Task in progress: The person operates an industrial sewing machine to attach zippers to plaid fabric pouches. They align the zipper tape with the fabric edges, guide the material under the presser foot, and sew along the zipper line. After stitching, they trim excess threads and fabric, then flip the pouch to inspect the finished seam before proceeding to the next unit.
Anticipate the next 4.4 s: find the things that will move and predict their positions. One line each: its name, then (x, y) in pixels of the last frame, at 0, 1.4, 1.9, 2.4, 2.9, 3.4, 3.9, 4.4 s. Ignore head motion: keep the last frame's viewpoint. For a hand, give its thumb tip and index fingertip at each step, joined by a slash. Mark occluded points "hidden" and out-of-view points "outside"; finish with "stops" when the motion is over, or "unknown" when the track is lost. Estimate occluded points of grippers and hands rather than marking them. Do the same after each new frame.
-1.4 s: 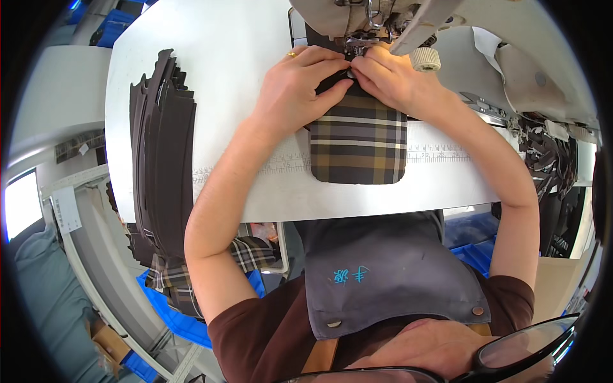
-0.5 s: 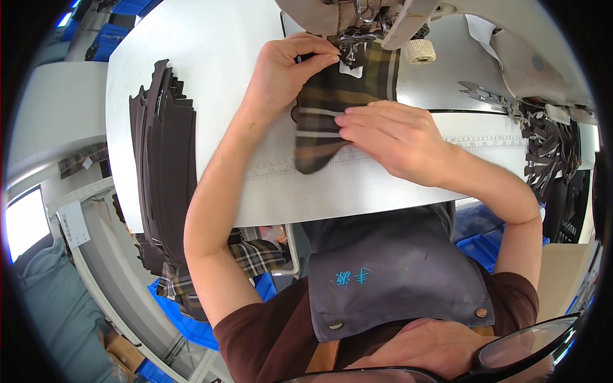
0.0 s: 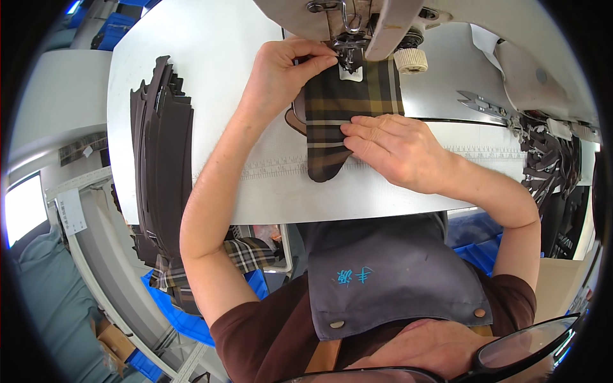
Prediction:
plaid fabric panel with zipper: (347, 103) (345, 106) (348, 105) (355, 113) (355, 117) (350, 106) (349, 101) (348, 107)
left hand: (331, 60)/(331, 54) (339, 59)/(336, 55) (339, 66)/(339, 59) (327, 83)/(343, 71) (321, 83)/(342, 69) (320, 67)/(337, 61) (319, 65)/(336, 59) (318, 71)/(336, 63)
right hand: (367, 155)/(357, 139) (372, 153)/(357, 139) (369, 153)/(357, 139) (360, 65)/(351, 54) (380, 84)/(357, 69) (376, 75)/(353, 59) (374, 70)/(353, 59) (373, 76)/(354, 63)

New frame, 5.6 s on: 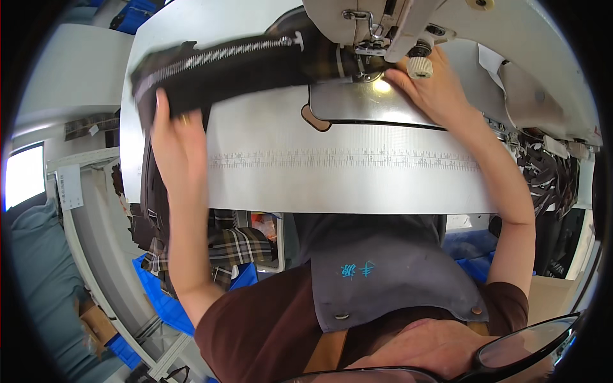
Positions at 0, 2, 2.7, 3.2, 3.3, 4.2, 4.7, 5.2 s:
plaid fabric panel with zipper: (254, 65) (356, 150) (361, 140) stops
left hand: (156, 96)/(171, 78) (332, 90)/(362, 77) (343, 75)/(347, 60) (352, 98)/(353, 79) (350, 99)/(351, 79) (350, 97)/(352, 81) (353, 98)/(353, 82) (355, 100)/(354, 80)
right hand: (389, 78)/(392, 59) (372, 139)/(364, 131) (384, 114)/(378, 105) (383, 95)/(382, 86) (381, 95)/(381, 87) (388, 101)/(383, 91) (385, 103)/(381, 93) (380, 104)/(379, 93)

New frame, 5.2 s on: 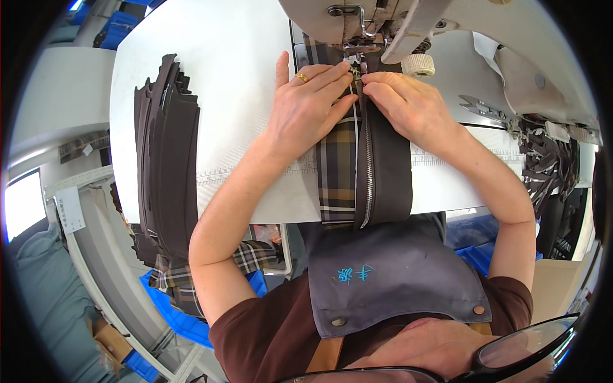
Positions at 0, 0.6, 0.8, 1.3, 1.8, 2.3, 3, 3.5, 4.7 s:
plaid fabric panel with zipper: (361, 139) (362, 139) (366, 139) (363, 142) (364, 142) (364, 127) (363, 127) (363, 132) (361, 141)
dark brown fabric strip: hidden hidden hidden hidden hidden hidden (185, 168) (199, 166) (303, 187)
left hand: (350, 98)/(347, 77) (342, 102)/(346, 83) (342, 144)/(351, 128) (345, 100)/(350, 82) (347, 93)/(352, 82) (193, 128)/(167, 117) (179, 113)/(170, 107) (186, 86)/(195, 59) (289, 149)/(306, 126)
right hand: (377, 101)/(375, 90) (380, 102)/(377, 86) (373, 108)/(367, 91) (367, 114)/(359, 89) (377, 110)/(363, 87) (380, 104)/(365, 82) (379, 103)/(366, 83) (375, 101)/(362, 82) (371, 108)/(361, 88)

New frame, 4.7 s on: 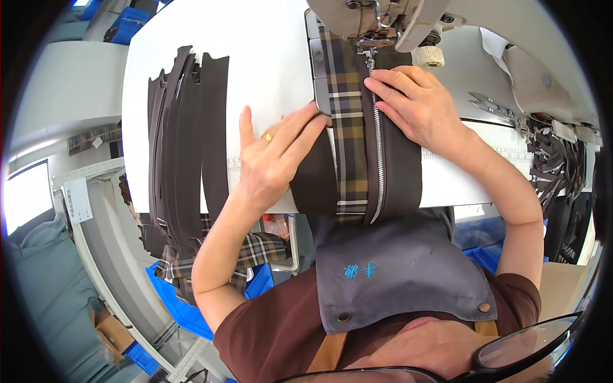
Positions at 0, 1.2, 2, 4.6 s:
plaid fabric panel with zipper: (372, 134) (380, 143) stops
dark brown fabric strip: (314, 177) (331, 144) (334, 144) (329, 143)
left hand: (302, 140)/(319, 117) (337, 88)/(356, 71) (334, 96)/(363, 75) (340, 100)/(355, 71)

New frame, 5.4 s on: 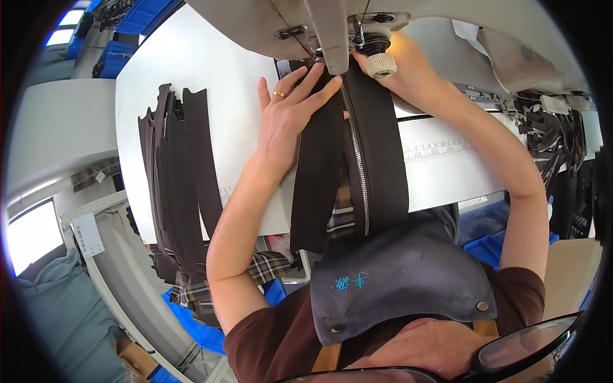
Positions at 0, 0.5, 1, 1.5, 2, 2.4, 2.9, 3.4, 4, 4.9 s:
dark brown fabric strip: (319, 158) (320, 160) (320, 159) (322, 159) (318, 157) (321, 157) (324, 157) (317, 155) (317, 153) (337, 155)
left hand: (322, 111)/(337, 79) (324, 110)/(337, 79) (316, 107)/(338, 77) (332, 114)/(337, 80) (312, 115)/(330, 95) (314, 113)/(334, 95) (317, 115)/(332, 95) (297, 97)/(326, 79) (308, 94)/(327, 75) (351, 224)/(349, 206)
right hand: (361, 54)/(360, 48) (351, 56)/(354, 51) (354, 48)/(355, 57) (347, 65)/(354, 61) (342, 72)/(343, 60) (345, 72)/(353, 60) (346, 72)/(346, 62) (365, 68)/(353, 52) (378, 77)/(354, 65) (385, 201)/(369, 179)

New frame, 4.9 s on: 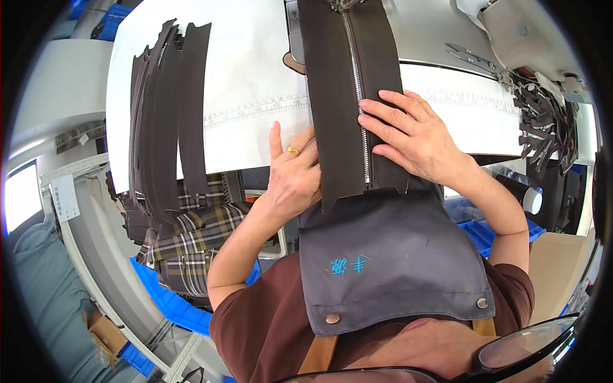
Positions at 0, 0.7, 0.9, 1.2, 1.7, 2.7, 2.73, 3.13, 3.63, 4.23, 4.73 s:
plaid fabric panel with zipper: (364, 86) (366, 89) (365, 88) (365, 88) (362, 84) (361, 68) (360, 68) (355, 63) (353, 75) (352, 66) (351, 68)
dark brown fabric strip: (332, 96) (328, 76) (333, 91) (334, 90) (335, 89) (336, 70) (335, 68) (332, 55) (321, 16) (316, 7) (312, 2)
left hand: (340, 171)/(341, 149) (311, 121)/(331, 104) (335, 149)/(348, 133) (333, 149)/(349, 133) (326, 66)/(335, 45) (327, 53)/(336, 36) (327, 53)/(335, 35) (326, 50)/(332, 35) (326, 47)/(332, 34) (326, 38)/(329, 25) (333, 24)/(331, 17)
right hand: (379, 147)/(365, 118) (378, 163)/(363, 139) (376, 165)/(365, 141) (378, 164)/(366, 140) (379, 168)/(362, 144) (381, 151)/(364, 129) (382, 146)/(364, 125) (381, 103)/(357, 83) (372, 54)/(348, 41) (367, 22)/(364, 18) (357, 29)/(355, 15)

